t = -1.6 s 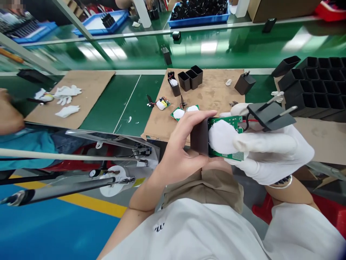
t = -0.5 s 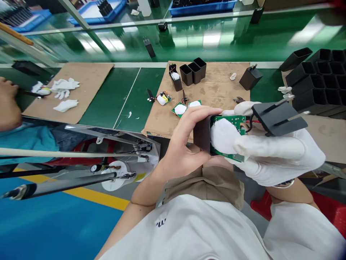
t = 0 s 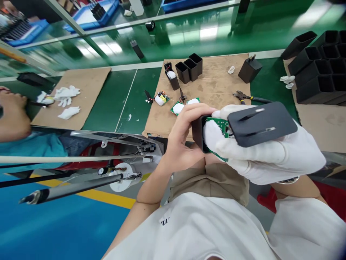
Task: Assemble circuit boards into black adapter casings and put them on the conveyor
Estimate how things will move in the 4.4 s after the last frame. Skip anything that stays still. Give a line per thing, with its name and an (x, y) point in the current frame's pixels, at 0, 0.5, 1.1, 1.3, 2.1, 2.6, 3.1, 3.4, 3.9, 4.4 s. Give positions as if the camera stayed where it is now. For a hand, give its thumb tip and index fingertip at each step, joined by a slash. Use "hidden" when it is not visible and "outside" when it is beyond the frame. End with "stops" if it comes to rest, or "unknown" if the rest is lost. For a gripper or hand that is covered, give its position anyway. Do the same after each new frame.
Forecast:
black adapter casing: hidden (195, 127) (191, 125) (192, 125) (218, 117) (216, 116) (232, 106) (216, 114) (222, 111) (225, 110)
green circuit board with white pad and plug cap: (219, 130) (216, 126) (205, 127) (204, 128) (229, 118) (228, 116) hidden hidden hidden hidden
left hand: (222, 153)/(217, 113) (223, 151)/(212, 111) (218, 150)/(206, 109) (211, 153)/(207, 112) (226, 127)/(227, 111) (225, 125)/(227, 110) (208, 136)/(206, 118) (214, 122)/(215, 109) (219, 120)/(225, 111) (222, 122)/(225, 113)

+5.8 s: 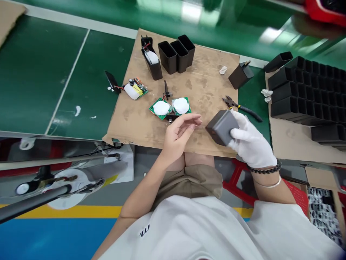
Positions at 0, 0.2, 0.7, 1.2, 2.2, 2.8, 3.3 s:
black adapter casing: (222, 128) (225, 115) (228, 32) (219, 26) hidden hidden hidden
black adapter casing: (188, 50) (188, 50) (188, 50) (188, 50) (176, 150) (183, 142) (174, 135)
green circuit board with white pad and plug cap: (181, 106) (181, 106) (181, 106) (181, 106) (182, 107) (198, 96) (228, 93)
left hand: (197, 125)/(201, 118) (195, 127)/(200, 121) (196, 127)/(205, 126) (196, 122)/(203, 121) (184, 166)/(173, 144) (191, 157)/(180, 134) (179, 159)/(163, 132)
right hand: (225, 129)/(220, 118) (231, 117)/(221, 114) (222, 49)/(234, 36) (206, 45)/(202, 19) (191, 114)/(174, 102) (198, 109)/(190, 98) (223, 98)/(222, 96)

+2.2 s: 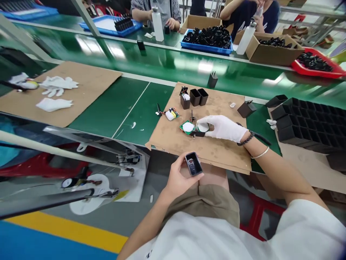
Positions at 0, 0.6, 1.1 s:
black adapter casing: (193, 164) (199, 157) (193, 150)
green circuit board with white pad and plug cap: (203, 128) (214, 121) (237, 121)
left hand: (203, 174)/(195, 155) (209, 167)/(201, 147) (202, 163)/(191, 142)
right hand: (209, 133)/(196, 124) (214, 130)/(208, 123) (233, 124)/(232, 123)

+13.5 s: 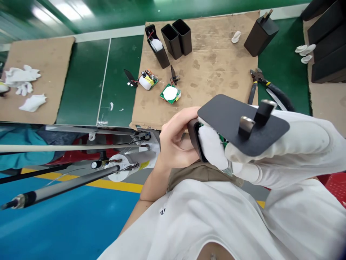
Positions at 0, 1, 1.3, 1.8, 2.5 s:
black adapter casing: hidden (201, 132) (191, 134) (161, 134) (155, 141)
green circuit board with white pad and plug cap: hidden (221, 132) (203, 132) (204, 114) (188, 140)

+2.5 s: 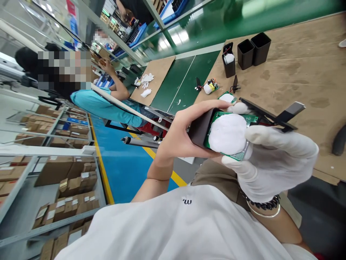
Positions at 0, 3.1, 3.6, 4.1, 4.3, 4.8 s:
black adapter casing: (203, 130) (210, 131) (210, 127) (214, 127) (216, 123) (217, 121)
green circuit board with white pad and plug cap: (230, 134) hidden (233, 133) (232, 132) (233, 127) (227, 122)
left hand: (231, 163)/(227, 107) (229, 151)/(239, 114) (221, 144)/(228, 107) (227, 144)/(235, 106) (230, 153)/(250, 109) (240, 147)/(238, 102)

